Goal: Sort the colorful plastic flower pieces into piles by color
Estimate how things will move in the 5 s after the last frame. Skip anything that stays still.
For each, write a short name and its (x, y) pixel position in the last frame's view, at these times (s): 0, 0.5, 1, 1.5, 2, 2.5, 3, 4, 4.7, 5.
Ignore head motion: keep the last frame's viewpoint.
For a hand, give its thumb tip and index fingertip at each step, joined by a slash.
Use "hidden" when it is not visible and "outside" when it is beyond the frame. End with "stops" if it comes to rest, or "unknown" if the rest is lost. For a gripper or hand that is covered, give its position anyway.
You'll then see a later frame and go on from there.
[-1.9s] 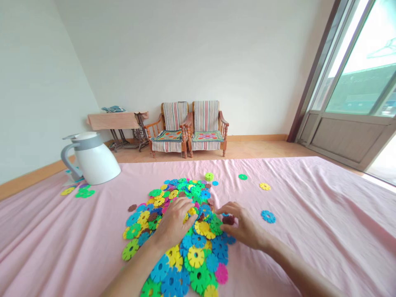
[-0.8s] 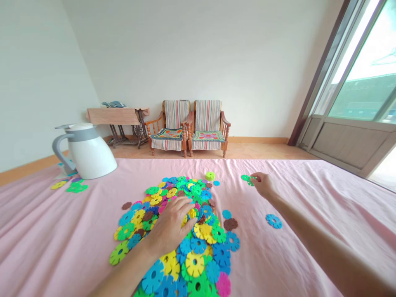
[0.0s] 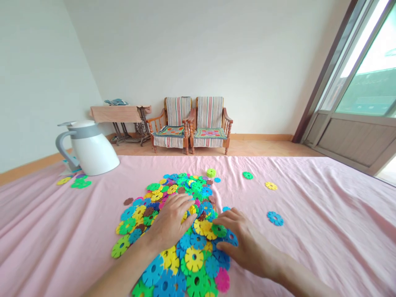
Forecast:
green flower piece: (219, 230) (244, 202) (257, 190) (248, 176) stops
blue flower piece: hidden hidden hidden (207, 210) (208, 215) (265, 207) (285, 227) stops
yellow flower piece: hidden hidden hidden hidden hidden (210, 217) (210, 217) (261, 190) (269, 188) (269, 188)
left hand: (195, 214)/(198, 204) (187, 204)/(189, 198) (186, 204)/(188, 201) (186, 205)/(188, 206) stops
right hand: (219, 242)/(212, 230) (243, 200)/(241, 204) (260, 185)/(261, 190) (221, 203)/(214, 200) (211, 218)/(203, 216) (262, 201)/(259, 207) (240, 220)/(235, 224) (264, 187)/(261, 189) (226, 212)/(216, 206) (212, 224)/(203, 218)

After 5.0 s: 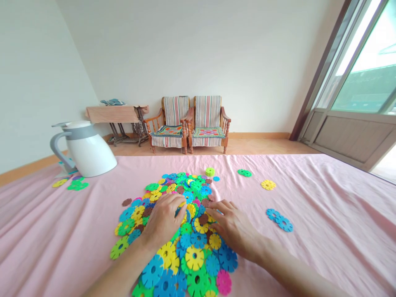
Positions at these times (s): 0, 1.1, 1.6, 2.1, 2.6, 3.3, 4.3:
yellow flower piece: (210, 216) (232, 201) (268, 185) stops
green flower piece: hidden (216, 219) (216, 219) (216, 222) (227, 200) (243, 176) (243, 176)
left hand: (185, 204)/(188, 204) (185, 205)/(188, 204) (185, 205)/(188, 204) (186, 204)/(189, 203) (186, 205)/(189, 203) (186, 204)/(189, 204) (188, 207)/(188, 212)
right hand: (212, 223)/(203, 217) (233, 197)/(231, 202) (262, 184)/(257, 181) (215, 227)/(206, 221) (227, 201)/(223, 206) (220, 179)/(218, 181) (213, 208)/(204, 205)

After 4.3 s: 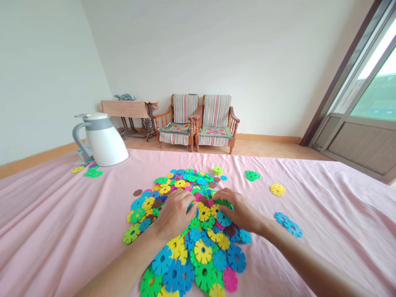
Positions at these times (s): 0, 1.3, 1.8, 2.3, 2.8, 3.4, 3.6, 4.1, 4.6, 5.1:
green flower piece: (223, 203) (247, 198) (250, 174) (253, 174) (253, 174) (253, 174) (253, 174) (253, 174) hidden hidden
blue flower piece: hidden (246, 211) (246, 211) (248, 209) (287, 216) hidden hidden hidden hidden hidden
green flower piece: hidden hidden hidden hidden (240, 207) (241, 205) (247, 200) (252, 180) stops
blue flower piece: hidden hidden hidden hidden hidden (235, 204) (235, 204) (235, 204) (235, 204) (251, 195)
right hand: (221, 205)/(212, 201) (240, 196)/(240, 201) (253, 172)/(252, 175) (248, 211)/(246, 207) (274, 202)/(278, 209) (244, 208)/(241, 204) (248, 201)/(251, 204) (245, 197)/(242, 194) (240, 205)/(236, 198) (250, 193)/(247, 197)

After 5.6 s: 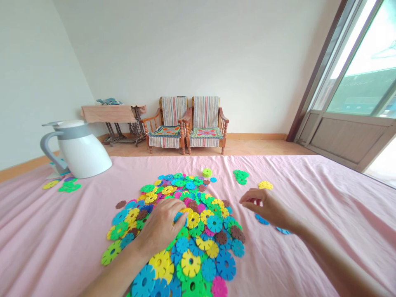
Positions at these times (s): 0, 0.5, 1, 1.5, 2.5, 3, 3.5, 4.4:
light blue flower piece: (214, 224) (213, 225) (217, 215) (207, 228) (188, 167) (192, 170) stops
left hand: (185, 213)/(188, 211) (185, 213)/(188, 212) (186, 214)/(188, 212) (209, 244)/(208, 212) (190, 173)/(189, 166) (194, 169)/(193, 167) (203, 182)/(206, 179) (224, 226)/(234, 222)
right hand: (244, 203)/(241, 208) (218, 230)/(211, 229) (222, 212)/(220, 215) (213, 225)/(212, 227) unknown

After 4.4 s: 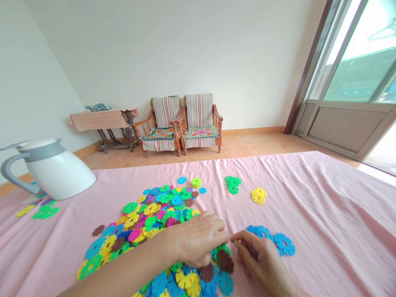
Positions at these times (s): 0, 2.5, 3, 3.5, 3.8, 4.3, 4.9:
left hand: (210, 255)/(220, 250) (181, 184)/(181, 180) (183, 180)/(181, 178) (186, 192)/(189, 188) (213, 248)/(220, 240) outside/(219, 279) (208, 294)/(224, 267)

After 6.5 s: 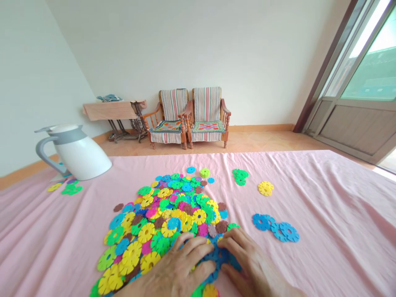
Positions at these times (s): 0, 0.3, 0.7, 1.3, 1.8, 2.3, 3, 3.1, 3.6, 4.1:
blue flower piece: hidden hidden hidden (228, 241) (229, 233) (236, 222) (270, 224) (270, 224) hidden hidden
blue flower piece: hidden hidden hidden hidden hidden (227, 242) (227, 242) (228, 242) (246, 231) (271, 224)
left hand: outside/(220, 272) (209, 274)/(216, 243) (203, 296)/(204, 267) (201, 271)/(210, 242) (187, 214)/(192, 212) (177, 210)/(179, 212) (172, 207)/(175, 211) stops
right hand: (228, 264)/(217, 255) (224, 271)/(216, 255) (213, 280)/(213, 283) (230, 248)/(220, 240) (229, 240)/(222, 225) (237, 224)/(230, 218) (232, 241)/(225, 229) (228, 247)/(222, 234) (246, 222)/(247, 228) (234, 227)/(229, 228)

